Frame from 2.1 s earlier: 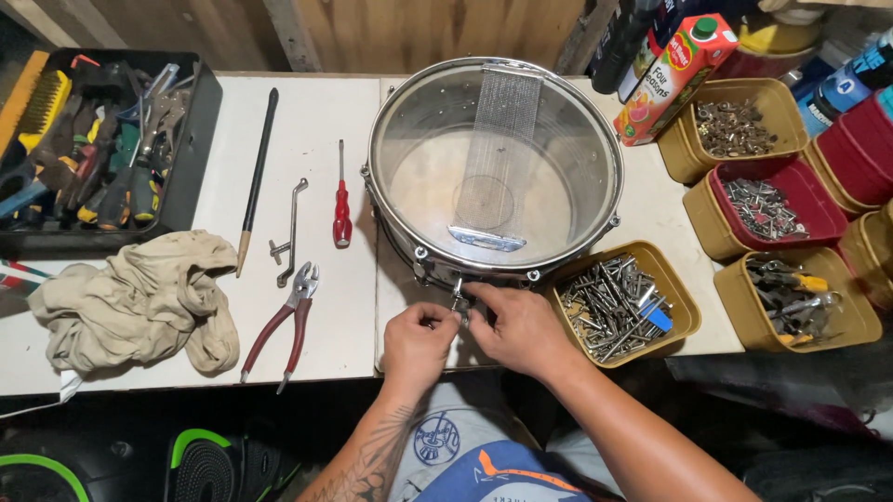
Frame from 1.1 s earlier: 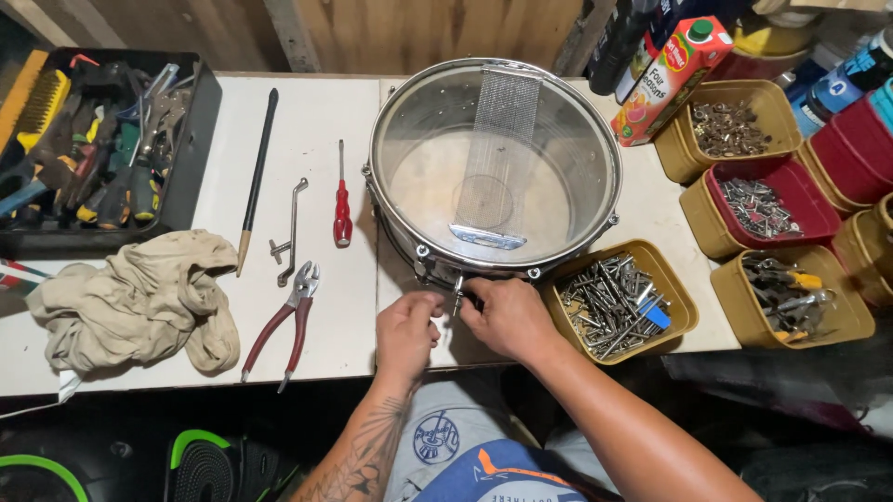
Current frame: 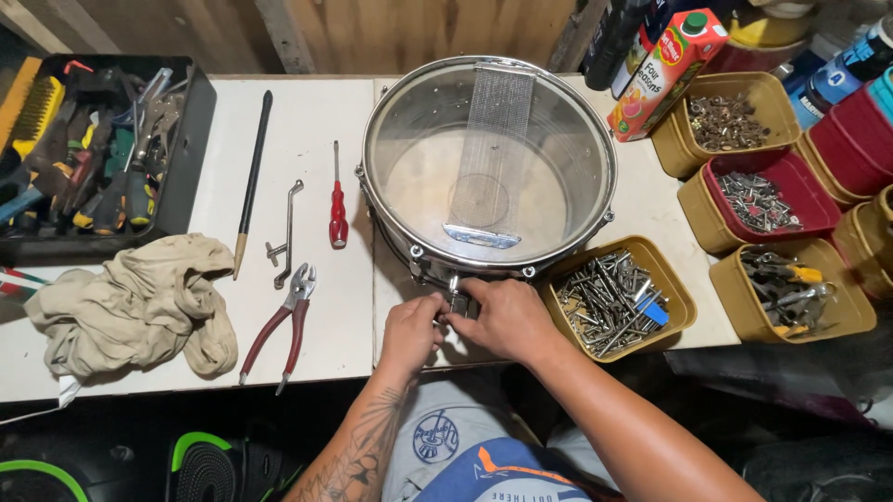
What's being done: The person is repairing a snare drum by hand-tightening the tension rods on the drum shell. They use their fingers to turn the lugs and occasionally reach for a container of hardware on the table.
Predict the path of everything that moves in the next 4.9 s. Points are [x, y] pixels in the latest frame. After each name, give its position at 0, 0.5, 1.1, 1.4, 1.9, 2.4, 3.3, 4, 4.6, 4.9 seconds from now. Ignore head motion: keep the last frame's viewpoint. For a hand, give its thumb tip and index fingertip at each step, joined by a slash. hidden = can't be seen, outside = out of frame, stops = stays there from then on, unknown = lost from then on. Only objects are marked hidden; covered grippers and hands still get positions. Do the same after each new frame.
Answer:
left hand: [438, 302]/[448, 314] [432, 298]/[444, 308] [435, 294]/[445, 302] [431, 292]/[446, 301] [431, 288]/[445, 299] [426, 290]/[436, 296] [411, 334]/[407, 335] [448, 367]/[444, 362] [471, 400]/[459, 405] [460, 401]/[446, 423]
right hand: [454, 318]/[460, 288] [451, 318]/[459, 289] [450, 317]/[458, 289] [449, 318]/[460, 290] [451, 318]/[459, 288] [449, 320]/[458, 287] [498, 392]/[498, 371] [459, 380]/[455, 367] [475, 411]/[474, 406] [489, 403]/[491, 406]

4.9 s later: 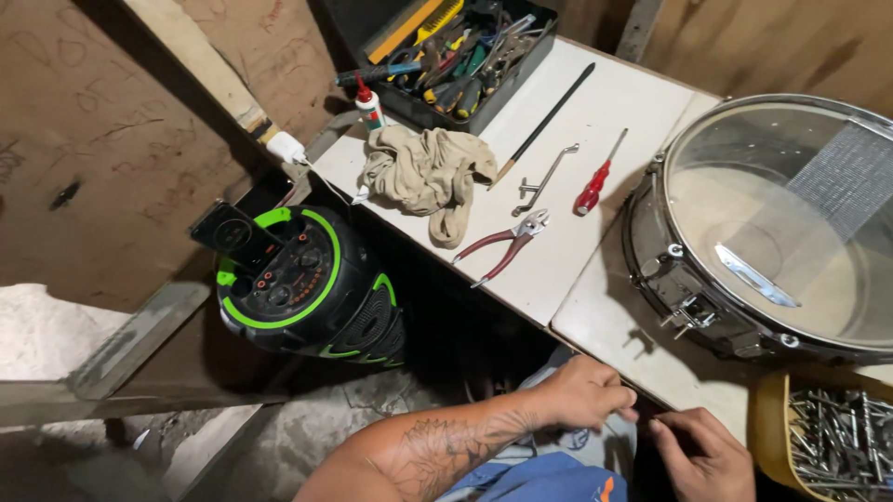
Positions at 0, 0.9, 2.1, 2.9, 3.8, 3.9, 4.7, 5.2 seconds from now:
left hand: [630, 398]/[607, 404] [661, 388]/[635, 353] [677, 269]/[704, 243] [754, 318]/[740, 297] [566, 348]/[576, 344] [590, 355]/[604, 346] [709, 373]/[735, 351] [739, 367]/[745, 354]
right hand: [656, 422]/[655, 425] [665, 414]/[666, 414] [727, 379]/[732, 376] [778, 386]/[786, 392] [795, 434]/[796, 431] [754, 411]/[754, 408] [713, 403]/[721, 398] [721, 389]/[728, 380]

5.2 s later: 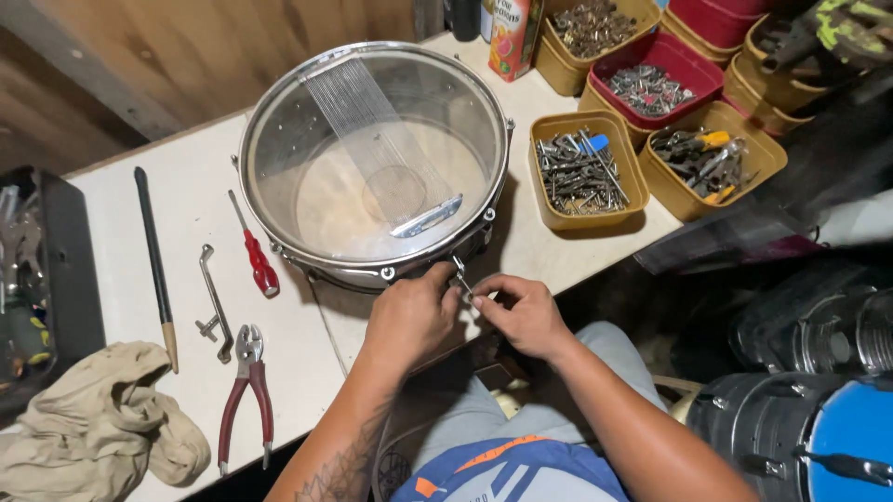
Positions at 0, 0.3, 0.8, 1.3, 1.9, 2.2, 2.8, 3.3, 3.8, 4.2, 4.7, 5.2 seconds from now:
right hand: [474, 301]/[471, 291] [479, 298]/[476, 292] [474, 296]/[471, 293] [473, 299]/[472, 290] [467, 295]/[465, 299] [471, 289]/[463, 297] [492, 311]/[477, 282] [488, 316]/[471, 290] [479, 311]/[471, 305] [475, 315]/[470, 309] [478, 312]/[467, 297] [475, 310]/[470, 285]

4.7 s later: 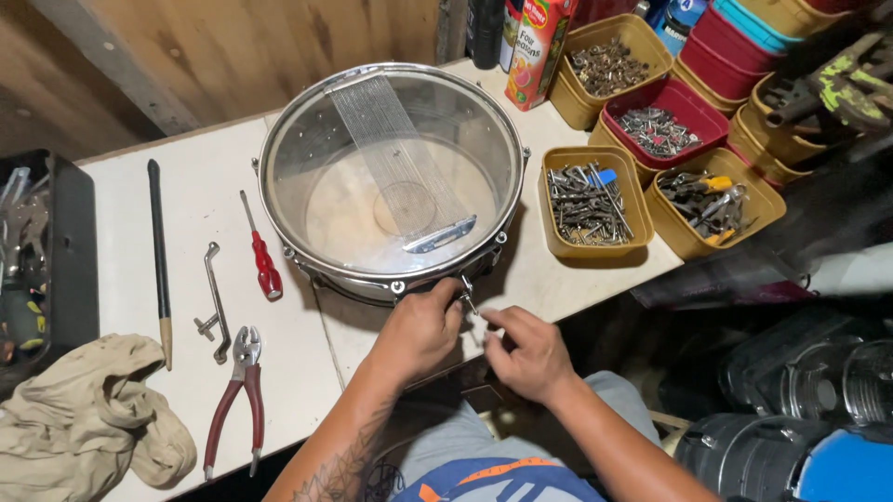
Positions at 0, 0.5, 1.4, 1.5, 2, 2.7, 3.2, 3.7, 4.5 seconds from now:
right hand: [485, 331]/[476, 315] [483, 329]/[480, 304] [479, 333]/[469, 308] [485, 324]/[480, 308] [483, 327]/[479, 306] [483, 324]/[478, 313] [483, 323]/[481, 311] [478, 324]/[476, 308] [485, 326]/[481, 297]

